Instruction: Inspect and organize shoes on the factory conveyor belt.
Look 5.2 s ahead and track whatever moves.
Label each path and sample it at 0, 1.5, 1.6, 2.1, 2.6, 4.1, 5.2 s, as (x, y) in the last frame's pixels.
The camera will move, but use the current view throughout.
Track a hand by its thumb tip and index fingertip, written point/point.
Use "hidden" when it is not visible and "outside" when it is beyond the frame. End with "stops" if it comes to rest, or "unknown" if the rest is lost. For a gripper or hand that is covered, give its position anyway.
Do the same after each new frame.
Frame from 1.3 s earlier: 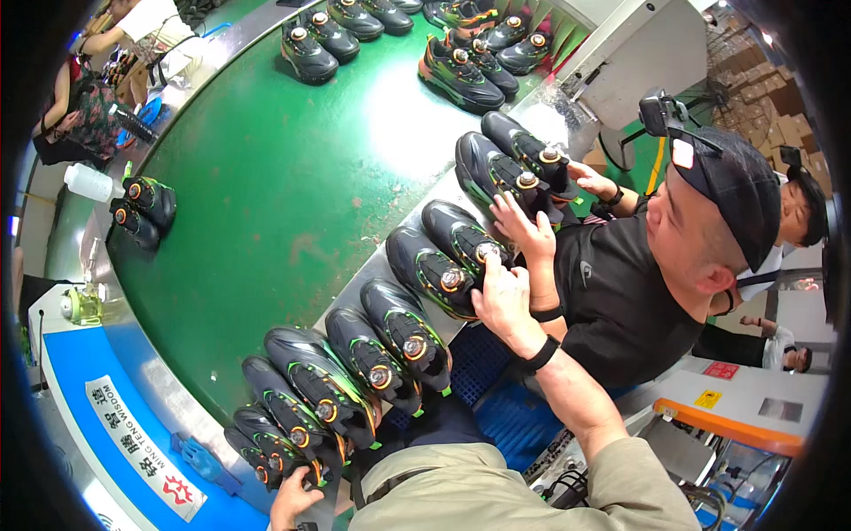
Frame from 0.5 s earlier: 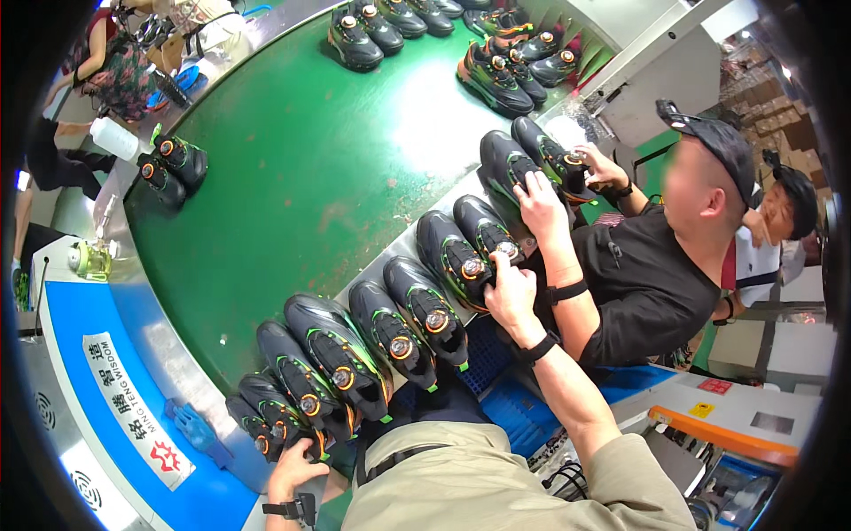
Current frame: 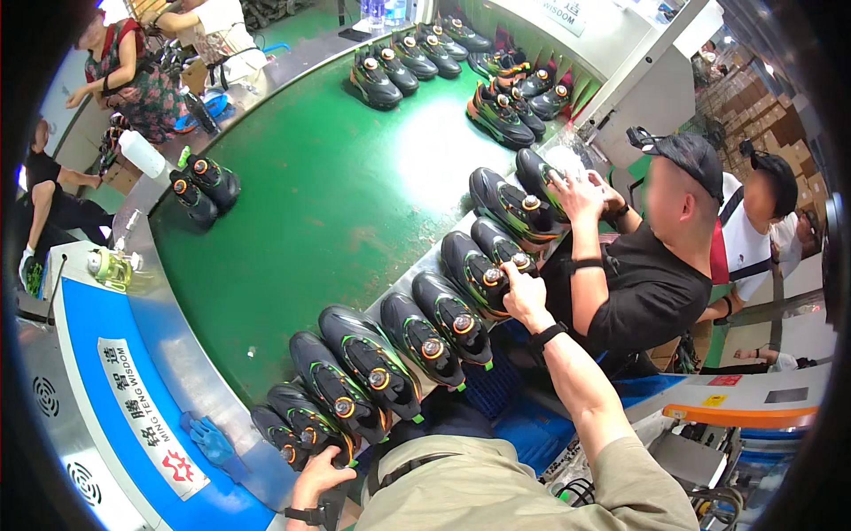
pair of black sneakers with orange dials: (205, 190) (205, 190) (205, 190) (205, 190) (212, 185) (450, 126) (466, 121)
left hand: (354, 474)/(337, 452) (314, 474)/(312, 469) (272, 444)/(266, 444) (238, 373)/(204, 370) (240, 384)/(203, 378) (215, 404)/(189, 391) (231, 387)/(199, 380)
right hand: (512, 289)/(504, 271) (530, 267)/(530, 251) (496, 239)/(498, 221) (227, 168)/(222, 141) (202, 198)/(195, 167) (459, 115)/(456, 104) (431, 165)/(422, 143)

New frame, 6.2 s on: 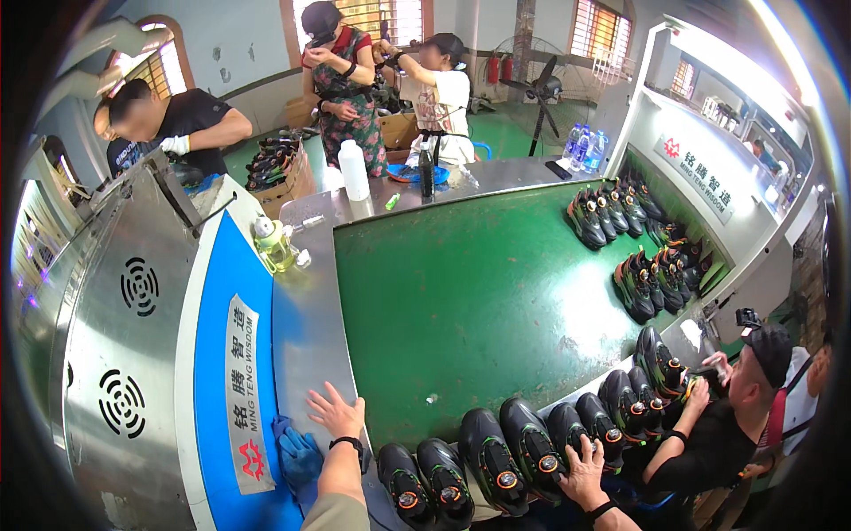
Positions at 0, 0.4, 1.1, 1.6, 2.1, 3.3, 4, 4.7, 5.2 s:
left hand: (360, 402)/(324, 384) (362, 402)/(326, 383) (350, 400)/(319, 380) (347, 397)/(318, 379) (345, 396)/(317, 379) (350, 386)/(316, 371) unknown

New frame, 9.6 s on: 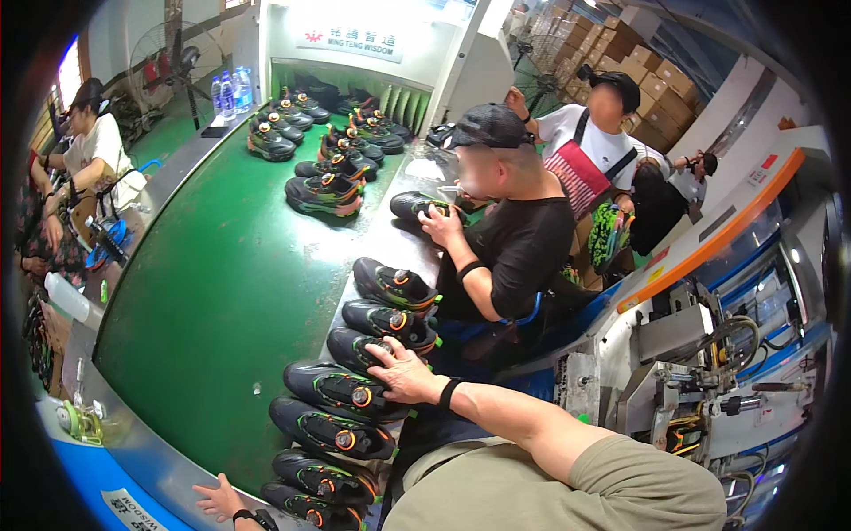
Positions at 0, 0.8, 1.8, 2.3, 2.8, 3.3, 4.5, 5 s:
right hand: (387, 395)/(370, 371) (388, 393)/(375, 377) (424, 369)/(415, 341) (424, 351)/(419, 330) (426, 366)/(418, 345) (428, 372)/(419, 353) (415, 322)/(408, 305) (350, 169)/(344, 152)

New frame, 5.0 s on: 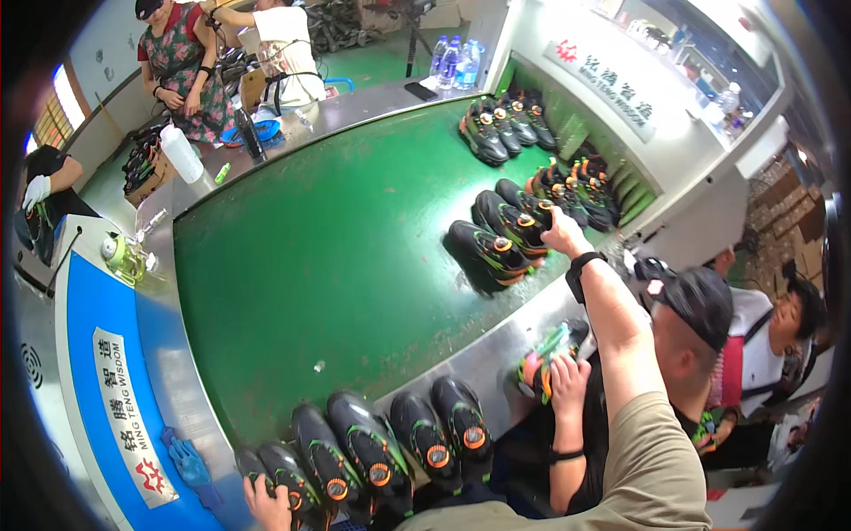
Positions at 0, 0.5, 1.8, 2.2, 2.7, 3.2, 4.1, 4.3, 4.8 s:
pair of black sneakers with orange dials: (516, 216) (506, 203) (440, 143) stops
black sneaker with green and orange trim: (489, 254) (489, 254) (487, 246) (539, 232) stops
pair of black sneakers with orange dials: (444, 427) (444, 427) (444, 427) (444, 427) (444, 427) (444, 427) (483, 377) (526, 346) (498, 366)
left hand: (282, 485)/(260, 473) (270, 492)/(254, 482) (268, 487)/(252, 481) (264, 490)/(248, 485) (458, 347)/(437, 340) (274, 486)/(255, 477) (289, 479)/(261, 462) (280, 484)/(255, 458) (282, 477)/(267, 446)
right hand: (549, 233)/(554, 208) (536, 210)/(531, 190) (493, 263)/(500, 244) (518, 208)/(529, 208) (518, 169)/(519, 170) (474, 235)/(473, 220) (494, 413)/(505, 382) (529, 367)/(549, 341) (613, 457)/(617, 451)

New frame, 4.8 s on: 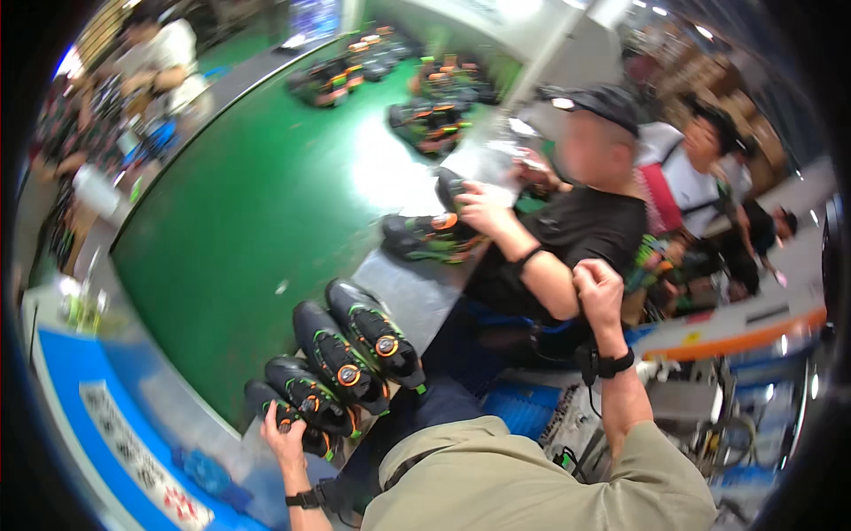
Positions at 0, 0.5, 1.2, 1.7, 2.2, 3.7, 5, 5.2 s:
pair of black sneakers with green patterned soles: (658, 259) (658, 259) (661, 311) (664, 306) (698, 341) (292, 444) (285, 432) (287, 430)
pair of black sneakers with orange dials: (299, 405) (299, 405) (299, 405) (299, 405) (299, 405) (299, 405) (348, 360) (354, 360)
left hand: (299, 424)/(274, 401) (317, 413)/(294, 366) (648, 344)/(640, 286) (636, 347)/(641, 281) (643, 387)/(669, 308) (298, 505)/(303, 489) (337, 446)/(301, 419) (333, 443)/(300, 418)
right hand: (578, 272)/(579, 267) (667, 312)/(664, 313) (665, 327)/(653, 319) (659, 325)/(647, 316) (693, 336)/(689, 303) (302, 478)/(294, 480) (354, 377)/(340, 371) (357, 374)/(347, 370)

